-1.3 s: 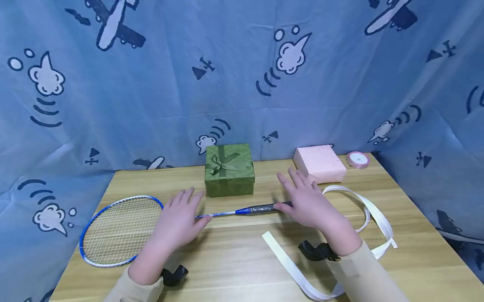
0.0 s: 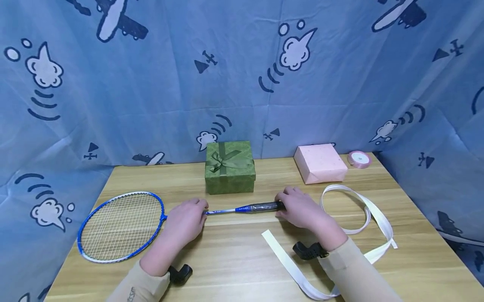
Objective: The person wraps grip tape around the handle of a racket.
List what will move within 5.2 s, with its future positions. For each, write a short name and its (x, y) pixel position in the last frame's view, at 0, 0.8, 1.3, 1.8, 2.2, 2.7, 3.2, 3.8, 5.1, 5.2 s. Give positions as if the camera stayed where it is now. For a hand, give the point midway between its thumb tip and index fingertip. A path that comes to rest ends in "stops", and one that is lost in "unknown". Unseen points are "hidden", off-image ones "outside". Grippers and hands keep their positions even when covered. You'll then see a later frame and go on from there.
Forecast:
blue and white badminton racket: (185, 216) (184, 214) (184, 212) (183, 212) (183, 213) (183, 213) (183, 215) (181, 209) (180, 191) (180, 191)
left hand: (214, 212) (211, 211) (211, 211) (211, 211) (212, 211) (212, 212) (212, 213) (210, 209) (209, 192) (209, 191)
right hand: (284, 208) (284, 205) (283, 204) (283, 204) (282, 204) (283, 205) (284, 205) (284, 203) (289, 189) (289, 189)

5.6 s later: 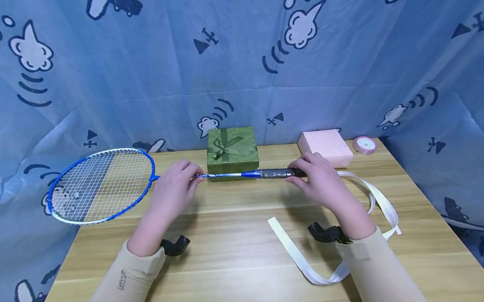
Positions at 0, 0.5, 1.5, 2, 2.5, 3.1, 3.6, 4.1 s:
blue and white badminton racket: (180, 177) (175, 175) (163, 169) (163, 169) (164, 171) (163, 172) (160, 175) (157, 174)
left hand: (211, 178) (205, 175) (195, 169) (202, 168) (230, 170) (237, 170) (235, 170) (231, 170)
right hand: (296, 175) (299, 172) (303, 166) (304, 165) (300, 166) (300, 167) (299, 169) (272, 212)

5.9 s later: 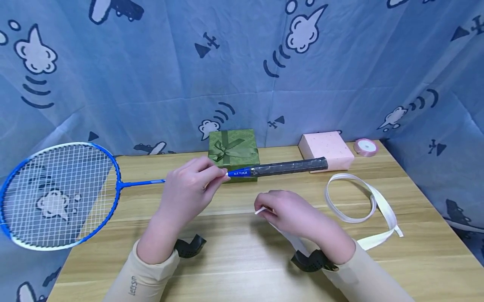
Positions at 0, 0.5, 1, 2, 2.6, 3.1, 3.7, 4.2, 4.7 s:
blue and white badminton racket: (163, 181) (162, 182) (162, 182) (165, 188) (163, 188) (167, 188) (161, 194) stops
white grip tape strip: (380, 218) (372, 222) (358, 216) (356, 216) (353, 215) (352, 216) (351, 217) stops
left hand: (235, 177) (236, 177) (235, 178) (238, 181) (236, 181) (241, 176) (251, 182) (251, 184) (246, 179)
right hand: (266, 212) (261, 203) (261, 190) (267, 179) (267, 171) (270, 175) (266, 181) (266, 180) (261, 182)

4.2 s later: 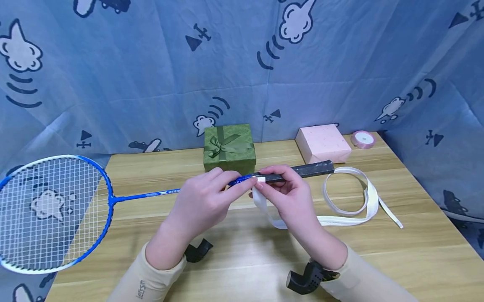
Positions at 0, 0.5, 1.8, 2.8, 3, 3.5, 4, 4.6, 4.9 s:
blue and white badminton racket: (159, 194) (155, 193) (161, 199) (153, 199) (154, 202) (151, 198) (153, 201) (155, 205) (158, 201)
white grip tape strip: (355, 216) (352, 217) (347, 216) (346, 219) (346, 219) stops
right hand: (267, 178) (261, 180) (255, 186) (255, 187) (254, 187) (257, 196) (253, 186) (254, 190) (255, 191)

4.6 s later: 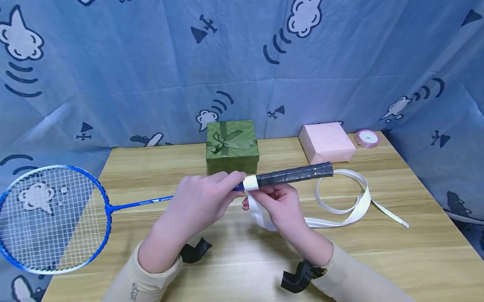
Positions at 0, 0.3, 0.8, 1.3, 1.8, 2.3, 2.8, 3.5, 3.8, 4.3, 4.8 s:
blue and white badminton racket: (157, 200) (160, 196) (159, 202) (160, 200) (154, 200) (157, 199) (153, 196) (153, 202) (154, 202) (157, 200) (180, 172)
left hand: (252, 189) (254, 181) (253, 186) (253, 187) (251, 184) (249, 186) (250, 182) (248, 183) (249, 185) (249, 188) (224, 165)
right hand: (258, 187) (258, 188) (257, 189) (258, 184) (257, 188) (261, 186) (260, 187) (256, 194) (255, 192) (257, 189) (289, 169)

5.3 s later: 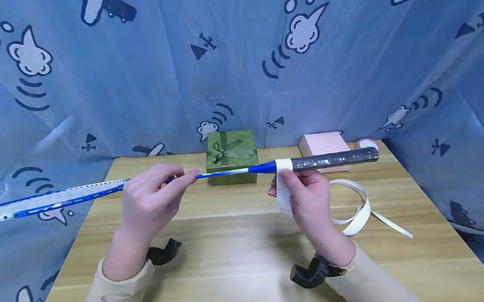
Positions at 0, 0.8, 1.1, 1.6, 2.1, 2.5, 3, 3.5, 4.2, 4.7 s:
blue and white badminton racket: (174, 179) (161, 183) (158, 181) (159, 178) (158, 176) (157, 180) (156, 180) (157, 181) stops
white grip tape strip: (354, 226) (352, 222) (352, 221) (348, 219) (346, 218) (346, 217) (342, 217) stops
left hand: (202, 174) (194, 178) (189, 177) (186, 170) (183, 170) (184, 174) stops
right hand: (287, 169) (277, 171) (272, 167) (279, 170) (275, 170) (274, 172) (275, 171) (274, 165) (274, 174) (276, 166)

